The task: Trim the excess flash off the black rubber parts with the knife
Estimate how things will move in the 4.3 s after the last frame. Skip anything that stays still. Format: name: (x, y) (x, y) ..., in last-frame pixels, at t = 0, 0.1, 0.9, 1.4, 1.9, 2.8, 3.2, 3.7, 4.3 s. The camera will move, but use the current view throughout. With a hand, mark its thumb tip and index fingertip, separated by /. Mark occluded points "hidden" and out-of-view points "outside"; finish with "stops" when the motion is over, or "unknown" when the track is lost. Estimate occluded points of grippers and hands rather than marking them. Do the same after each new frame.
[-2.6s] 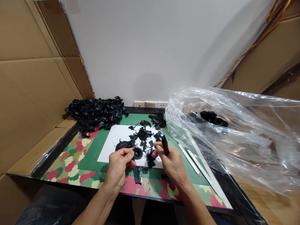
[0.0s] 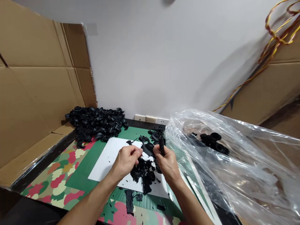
black-handled trimming knife: (162, 145) (157, 147) (143, 160) (157, 151) (160, 134) (158, 148) (147, 161) (142, 155) (160, 134)
round black rubber part: (148, 149) (145, 151) (137, 157) (142, 156) (140, 162) (135, 158) (137, 163) (133, 164) (133, 170)
left hand: (141, 148)/(142, 155) (142, 148)/(140, 156) (138, 158)/(131, 165) (142, 161)/(138, 169) (140, 162)/(136, 171) (137, 160)/(139, 150) (140, 161)/(137, 158) (140, 164)/(136, 166) (137, 173)/(132, 170)
right hand: (153, 146)/(154, 152) (150, 149)/(150, 154) (137, 162)/(144, 166) (147, 152)/(148, 157) (150, 131)/(155, 139) (144, 150)/(143, 149) (140, 158)/(140, 164) (139, 157)/(141, 162) (156, 135)/(156, 140)

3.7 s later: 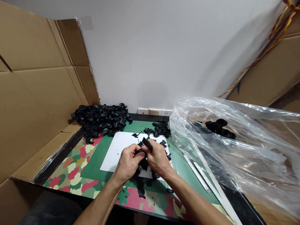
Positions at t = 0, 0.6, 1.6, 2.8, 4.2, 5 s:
black-handled trimming knife: (148, 145) (164, 124) (152, 152) (159, 146) (157, 117) (156, 147)
round black rubber part: (140, 154) (140, 159) (140, 155) (127, 149) (121, 147) (131, 151)
bunch of black rubber flash scraps: (146, 165) (146, 165) (146, 165) (146, 165) (161, 128) (162, 127)
left hand: (146, 153)/(143, 155) (144, 160)/(139, 159) (142, 151)/(140, 151) (127, 145)/(123, 147) (121, 143)/(119, 144) (131, 146)/(131, 147)
right hand: (145, 148)/(148, 152) (160, 126)/(160, 130) (144, 154)/(140, 152) (154, 149)/(155, 137) (156, 117)/(158, 116) (162, 143)/(158, 147)

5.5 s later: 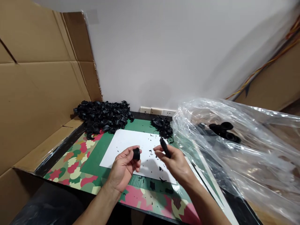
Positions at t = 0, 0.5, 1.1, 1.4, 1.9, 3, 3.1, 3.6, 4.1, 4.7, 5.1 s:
black-handled trimming knife: (165, 148) (158, 158) (152, 157) (142, 164) (170, 156) (177, 162) (182, 159) (163, 152) (175, 151) (167, 155) (172, 152)
round black rubber part: (136, 154) (145, 159) (144, 161) (142, 161) (130, 153) (121, 148) (123, 149) (130, 152) (133, 154) stops
left hand: (136, 149)/(139, 147) (147, 163)/(142, 150) (145, 161)/(145, 155) (146, 162)/(141, 161) (126, 147)/(126, 150) (126, 145)/(123, 145) (123, 143)/(122, 142) (127, 146)/(130, 144) (132, 150)/(134, 146) (131, 153)/(134, 149) (133, 153)/(135, 149)
right hand: (157, 151)/(155, 153) (148, 161)/(150, 167) (150, 156)/(148, 160) (149, 159)/(145, 163) (164, 153)/(163, 158) (160, 154)/(160, 159) (166, 151)/(166, 157) (158, 150)/(157, 154) (163, 148)/(161, 154) (154, 153)/(154, 156) (161, 149)/(155, 155)

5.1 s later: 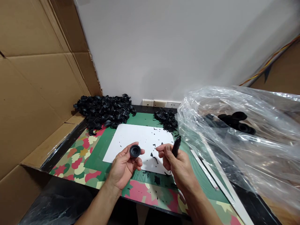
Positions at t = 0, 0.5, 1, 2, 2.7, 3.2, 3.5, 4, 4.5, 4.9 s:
black-handled trimming knife: (176, 147) (174, 147) (167, 149) (163, 156) (161, 155) (199, 165) (184, 161) (181, 164) (182, 160) (183, 156)
round black rubber part: (135, 151) (137, 152) (137, 154) (144, 156) (140, 157) (140, 157) (141, 158) (142, 159) (145, 160) (139, 155)
left hand: (134, 149)/(137, 144) (136, 148)/(139, 145) (136, 149)/(138, 145) (146, 159)/(144, 150) (144, 157)/(142, 154) (142, 158)/(144, 157) (143, 158)/(144, 157) (146, 160)/(147, 159) (148, 162)/(149, 161) (142, 156)/(144, 155)
right hand: (165, 144)/(157, 150) (163, 143)/(156, 150) (155, 146)/(151, 154) (148, 154)/(149, 164) (147, 154)/(149, 166) (184, 158)/(168, 168) (167, 158)/(161, 160) (158, 160)/(157, 159) (159, 157)/(158, 159) (168, 157)/(164, 160)

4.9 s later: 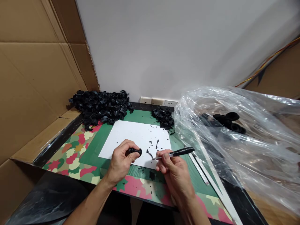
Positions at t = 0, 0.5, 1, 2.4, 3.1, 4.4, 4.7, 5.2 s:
black-handled trimming knife: (178, 153) (176, 156) (161, 148) (175, 158) (176, 158) (173, 156) (173, 158) (167, 149)
round black rubber part: (135, 151) (137, 154) (139, 153) (138, 155) (138, 155) (139, 156) (139, 157) (140, 158)
left hand: (138, 153)/(140, 151) (142, 155)/(141, 153) (142, 156)/(142, 151) (141, 155)/(141, 154) (142, 155)/(142, 155) (141, 157)/(142, 156) (142, 157)/(142, 157) (144, 157)/(145, 158)
right hand: (164, 153)/(159, 157) (158, 152)/(155, 152) (143, 154)/(144, 161) (156, 156)/(151, 155) (155, 154)/(150, 154) (155, 154)/(149, 154) (154, 155)/(149, 156) (154, 151)/(149, 157)

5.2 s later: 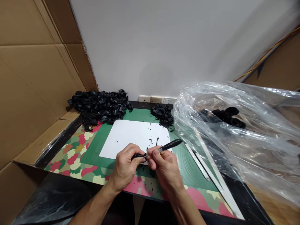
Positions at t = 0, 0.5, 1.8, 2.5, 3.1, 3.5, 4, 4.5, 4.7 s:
black-handled trimming knife: (166, 147) (174, 153) (168, 149) (163, 148) (163, 147) (163, 148) (163, 149) (166, 149) (165, 154)
left hand: (143, 155)/(145, 156) (142, 156)/(142, 155) (142, 157)/(143, 156) (146, 161)/(145, 151) (146, 160)/(144, 151) (146, 160)/(143, 150) (144, 160)/(145, 151) (140, 157)/(143, 154) (140, 157)/(143, 155)
right hand: (153, 149)/(148, 156) (157, 152)/(152, 152) (152, 153)/(152, 158) (148, 152)/(151, 161) (147, 151)/(150, 159) (148, 151)/(151, 159) (148, 153)/(150, 160) (149, 152)/(149, 157) (149, 156)/(147, 160)

